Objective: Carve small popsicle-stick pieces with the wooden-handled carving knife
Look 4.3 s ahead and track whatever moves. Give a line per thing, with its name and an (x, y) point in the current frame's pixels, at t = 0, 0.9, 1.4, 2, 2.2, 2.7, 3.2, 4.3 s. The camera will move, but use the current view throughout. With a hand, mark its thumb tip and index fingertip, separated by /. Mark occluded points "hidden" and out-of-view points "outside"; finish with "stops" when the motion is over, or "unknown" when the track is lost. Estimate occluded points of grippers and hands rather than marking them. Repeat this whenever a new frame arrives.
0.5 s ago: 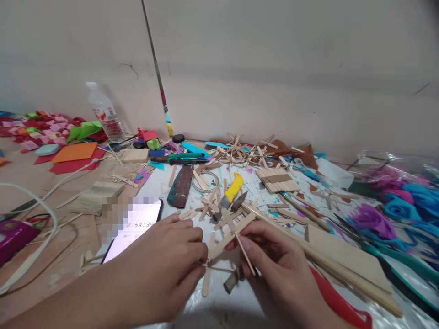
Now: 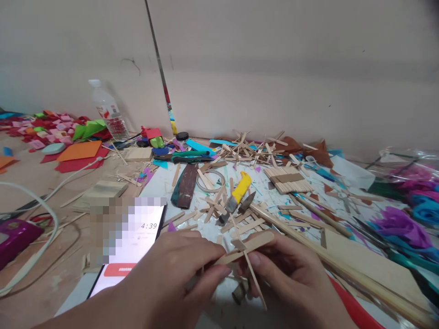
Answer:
cross of interlocked popsicle sticks: (244, 249) (238, 257) (241, 256) (246, 248) (247, 248) (245, 252) (246, 250) (242, 261)
left hand: (223, 261)/(224, 281) (220, 259)/(236, 268) (223, 257)/(240, 276) (232, 262)/(237, 286) (230, 260)/(233, 286) (234, 264)/(243, 283) (234, 265)/(236, 292) (227, 258)/(234, 284)
right hand: (241, 252)/(237, 262) (240, 261)/(228, 258) (239, 257)/(240, 279) (243, 246)/(236, 259) (243, 248)/(238, 265) (237, 257)/(233, 258) (239, 252)/(239, 262) (241, 264)/(242, 269)

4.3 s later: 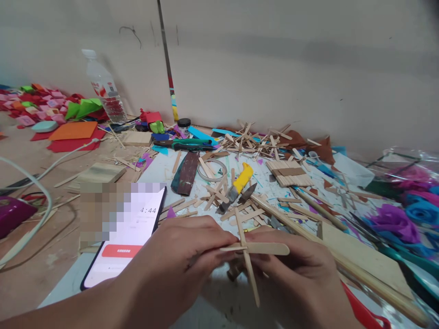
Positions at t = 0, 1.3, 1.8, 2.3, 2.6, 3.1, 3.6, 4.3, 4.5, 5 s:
cross of interlocked popsicle sticks: (245, 248) (242, 251) (243, 263) (243, 264) (247, 245) (247, 246) (245, 251) stops
left hand: (229, 245)/(235, 269) (229, 243)/(229, 267) (232, 249)/(238, 264) (230, 251)/(236, 266) (232, 251)/(247, 270) (229, 250)/(246, 269) (235, 246)/(230, 271) (236, 247)/(246, 265) (240, 246)/(242, 271) (233, 253)/(265, 279)
right hand: (244, 250)/(244, 255) (239, 246)/(236, 250) (247, 268)/(250, 264) (247, 271)/(253, 272) (242, 246)/(243, 254) (241, 245)/(243, 266) (244, 247)/(247, 267) (242, 246)/(242, 265) (241, 250)/(241, 262) (245, 254)/(241, 267)

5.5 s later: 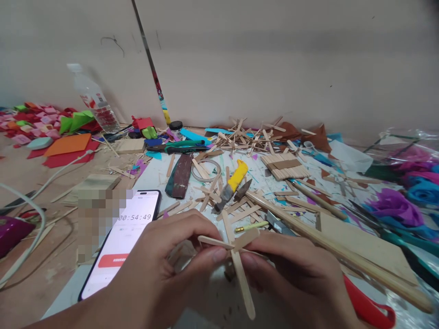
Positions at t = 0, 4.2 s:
cross of interlocked popsicle sticks: (233, 247) (240, 206)
left hand: (222, 245)/(223, 257) outside
right hand: (233, 255)/(228, 268) (240, 263)/(238, 243)

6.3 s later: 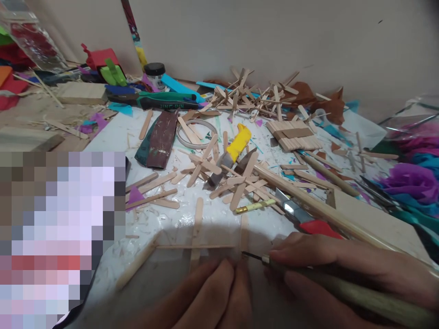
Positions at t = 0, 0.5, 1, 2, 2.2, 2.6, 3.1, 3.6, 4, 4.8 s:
wooden-handled carving knife: hidden (356, 298) (381, 315) (373, 314) (374, 299) (364, 302) (361, 298) (359, 293) (356, 295) (369, 314)

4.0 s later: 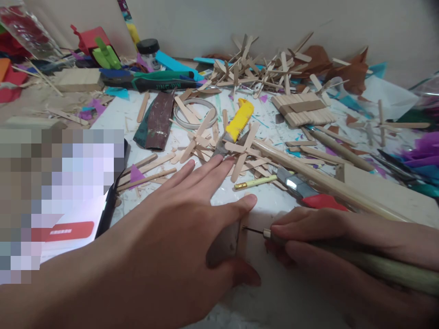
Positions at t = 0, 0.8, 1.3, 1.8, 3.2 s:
wooden-handled carving knife: (357, 259) (369, 275) (374, 268) (370, 265) (384, 267)
single flat popsicle stick: (243, 231) (242, 232) (242, 233) (242, 233) (244, 247)
left hand: (251, 265)/(250, 201) (247, 265)/(249, 203) (247, 262)/(250, 204) (248, 260)/(247, 214) (211, 220)/(228, 226)
right hand: (281, 233)/(275, 247) (279, 242)/(274, 252) (287, 237)/(284, 246) (278, 238)/(277, 253) (285, 233)/(273, 228)

